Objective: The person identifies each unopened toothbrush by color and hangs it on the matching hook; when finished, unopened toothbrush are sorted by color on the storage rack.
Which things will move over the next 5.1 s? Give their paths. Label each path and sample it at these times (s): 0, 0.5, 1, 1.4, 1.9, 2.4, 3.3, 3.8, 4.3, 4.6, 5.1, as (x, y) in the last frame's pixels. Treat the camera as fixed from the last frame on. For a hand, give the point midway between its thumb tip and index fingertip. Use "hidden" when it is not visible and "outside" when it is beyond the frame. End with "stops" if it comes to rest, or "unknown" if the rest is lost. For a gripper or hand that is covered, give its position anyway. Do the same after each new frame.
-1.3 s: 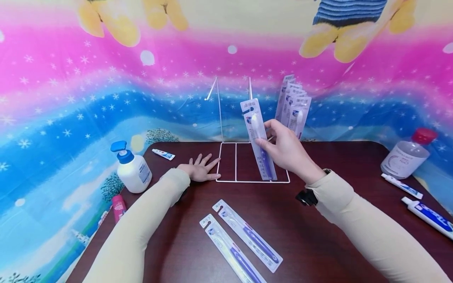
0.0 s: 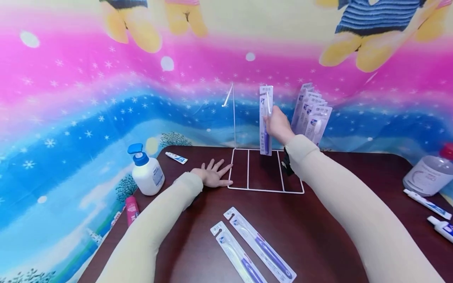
purple toothbrush in blister pack: (266, 120) (264, 113) (266, 113) (268, 111) (268, 111) (268, 111) (268, 111) (268, 111) (268, 111) hidden hidden
purple toothbrush in blister pack: (259, 244) (259, 244) (259, 244) (259, 244) (255, 241) (262, 239) (281, 179) (275, 154) (273, 149) (271, 141) (268, 127)
right hand: (263, 114) (262, 113) (263, 114) (262, 123) (246, 232) (257, 235) (277, 183) (270, 159) (268, 150) (265, 142) (262, 128)

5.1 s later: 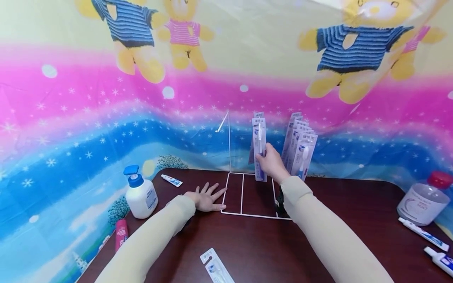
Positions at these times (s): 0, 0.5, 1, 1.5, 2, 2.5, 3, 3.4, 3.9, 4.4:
purple toothbrush in blister pack: (260, 149) (259, 146) (257, 142) (257, 140) (257, 140) (257, 140) (257, 140) hidden hidden hidden
purple toothbrush in blister pack: (224, 278) (224, 278) (224, 278) (224, 278) outside (248, 277) (252, 215) (262, 167) (260, 165) (258, 152)
right hand: (254, 150) (254, 148) (255, 150) (251, 165) (221, 276) (242, 272) (251, 219) (257, 169) (258, 164) (255, 152)

